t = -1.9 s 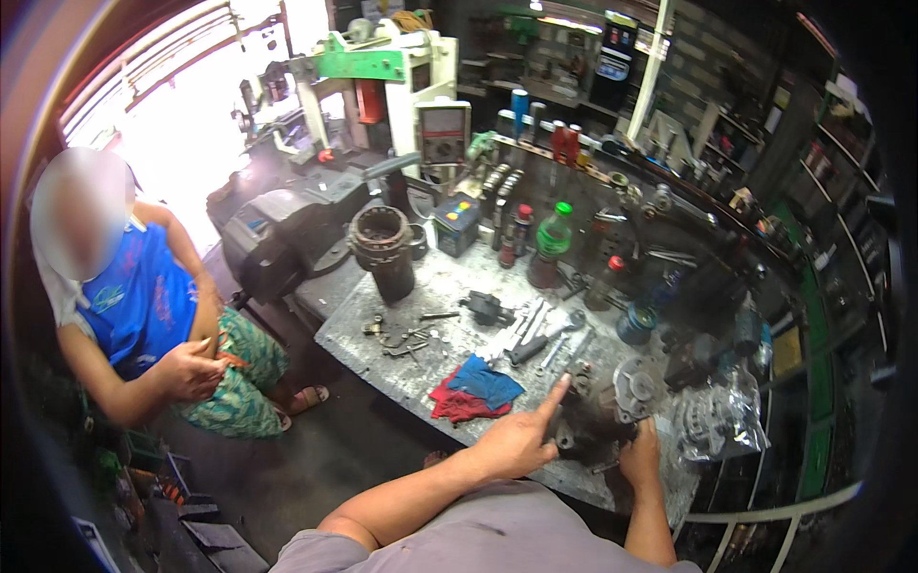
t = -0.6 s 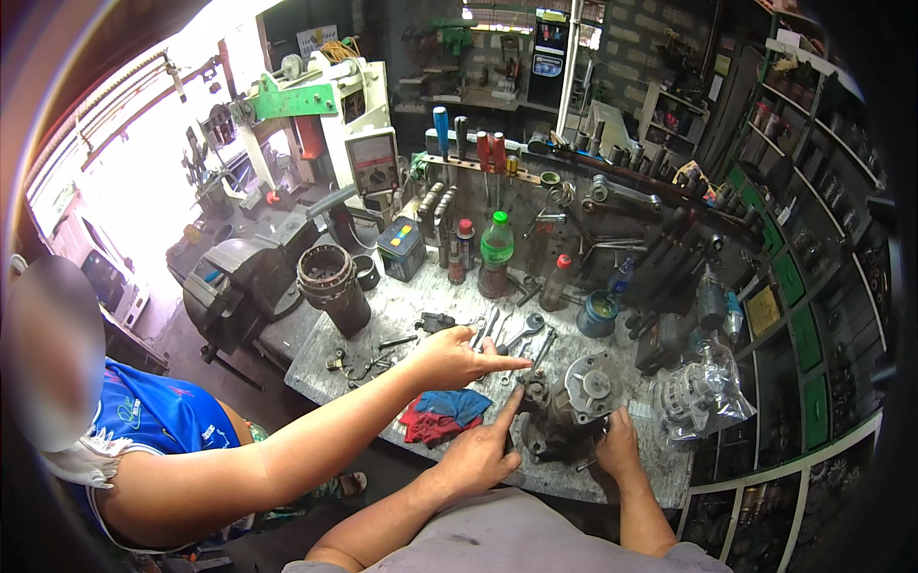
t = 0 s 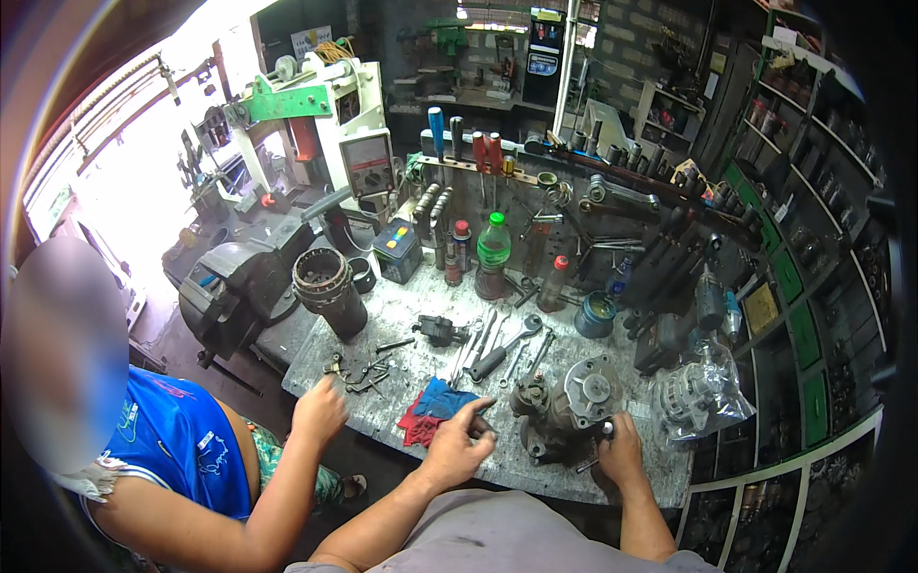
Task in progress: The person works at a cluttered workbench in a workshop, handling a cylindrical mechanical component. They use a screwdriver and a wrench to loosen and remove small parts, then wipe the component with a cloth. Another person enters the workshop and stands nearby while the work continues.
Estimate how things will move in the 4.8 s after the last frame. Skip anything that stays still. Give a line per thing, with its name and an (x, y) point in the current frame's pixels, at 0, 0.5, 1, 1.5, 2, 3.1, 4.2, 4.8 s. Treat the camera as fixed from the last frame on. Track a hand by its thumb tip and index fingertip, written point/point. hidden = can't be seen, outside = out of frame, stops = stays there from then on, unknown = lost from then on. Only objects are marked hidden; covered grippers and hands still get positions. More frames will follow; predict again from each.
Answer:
silver motor end cap: (592, 388) (592, 388) (592, 388) (592, 388) (590, 390) (467, 421) (519, 353) (530, 363)
blue-handled screwdriver: (607, 428) (634, 457) (645, 464) (658, 422) (642, 383) (610, 427) (620, 440) (620, 440)
left hand: (492, 436)/(489, 402) (511, 393)/(505, 385) (487, 384)/(486, 365) (560, 436)/(548, 361) (580, 425)/(559, 351) (478, 441)/(447, 401) (519, 371)/(505, 331) (459, 380)/(454, 353)
right hand: (604, 437)/(608, 418) (629, 467)/(638, 450) (640, 481)/(652, 466) (657, 435)/(669, 422) (647, 382)/(643, 374) (612, 450)/(619, 433) (584, 480)/(604, 459) (605, 452)/(622, 427)

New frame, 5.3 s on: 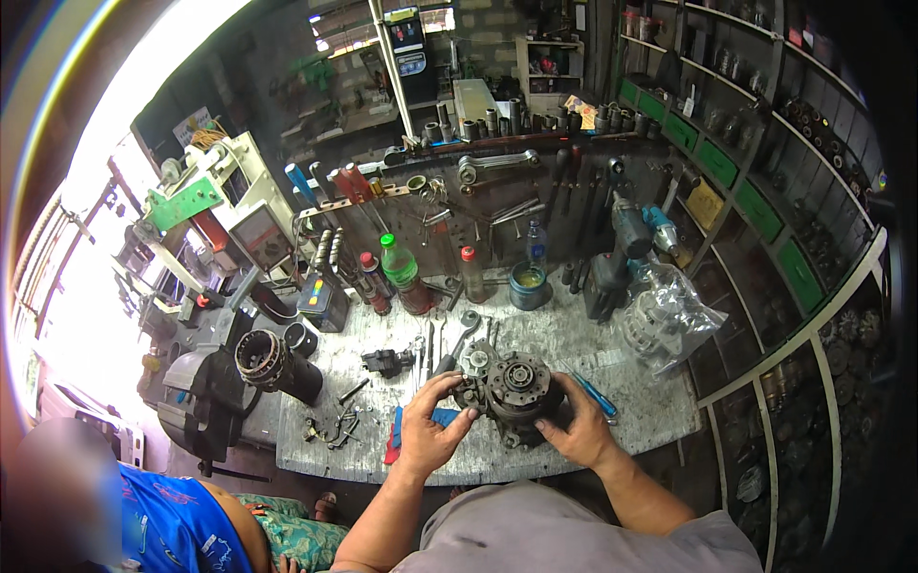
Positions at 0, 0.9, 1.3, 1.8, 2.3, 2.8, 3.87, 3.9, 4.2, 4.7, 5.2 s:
left hand: (470, 411)/(460, 377) (485, 419)/(466, 362) (487, 423)/(471, 372) (509, 459)/(484, 407) (434, 435)/(426, 412) (415, 399)/(411, 376) (385, 307)/(376, 288) (385, 308)/(377, 290) (411, 358)/(406, 337) (438, 457)/(434, 437) (439, 456)/(435, 433)
right hand: (537, 425)/(553, 374) (534, 426)/(550, 374) (532, 434)/(560, 386) (553, 363)/(544, 350) (555, 453)/(565, 445) (548, 461)/(567, 453) (545, 452)/(556, 442) (545, 452)/(556, 443) (545, 452)/(553, 441) (552, 451)/(562, 443) (550, 450)/(561, 439)

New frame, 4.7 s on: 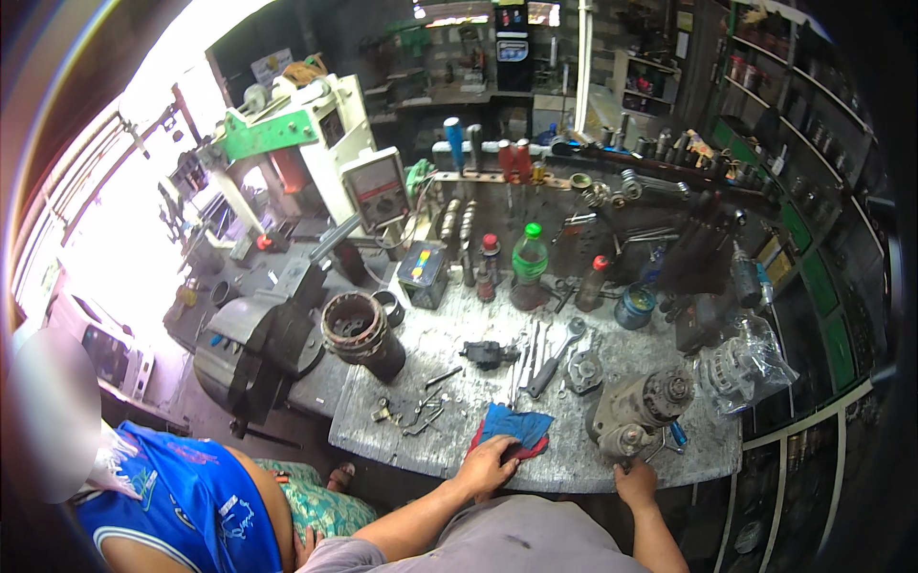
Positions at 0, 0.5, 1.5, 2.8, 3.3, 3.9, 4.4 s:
small steel wrench: (528, 355) (528, 355) (528, 355) (555, 389) (548, 409) (527, 384) (526, 333)
left hand: (518, 460)/(516, 438) (519, 458)/(518, 435) (512, 412)/(497, 401) (552, 409)/(540, 406) (541, 428)/(522, 424) (526, 401)/(516, 407) (517, 346)/(513, 341)

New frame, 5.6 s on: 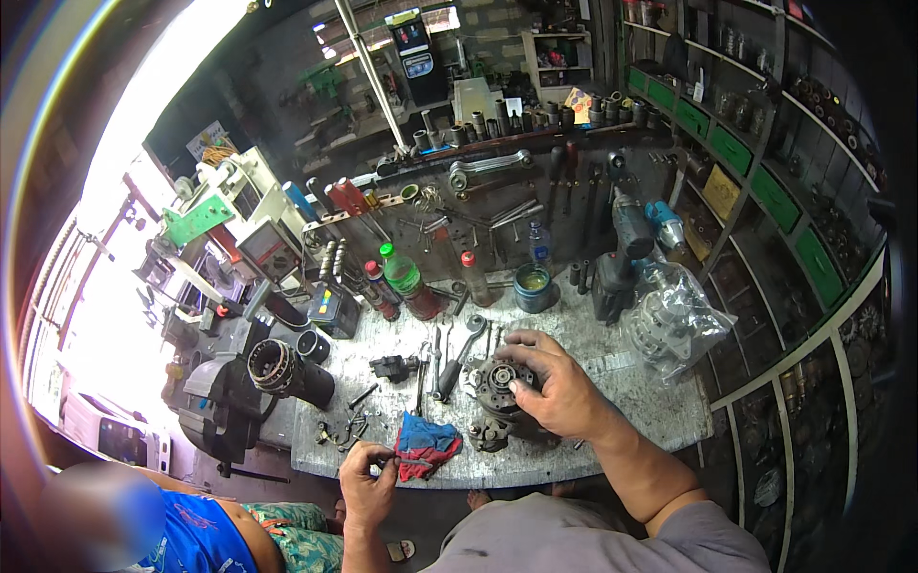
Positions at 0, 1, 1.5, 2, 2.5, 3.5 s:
small steel wrench: (387, 458) (391, 446) (458, 489) (516, 432) (538, 430) (569, 431)
left hand: (395, 461)/(389, 456) (401, 444)/(394, 437) (454, 500)/(440, 485) (511, 448)/(505, 421) (523, 435)/(518, 413) (546, 429)/(536, 413)
right hand: (515, 388)/(502, 362) (506, 394)/(506, 371) (481, 512)/(466, 470) (539, 456)/(518, 432) (546, 439)/(539, 429) (586, 456)/(598, 440)

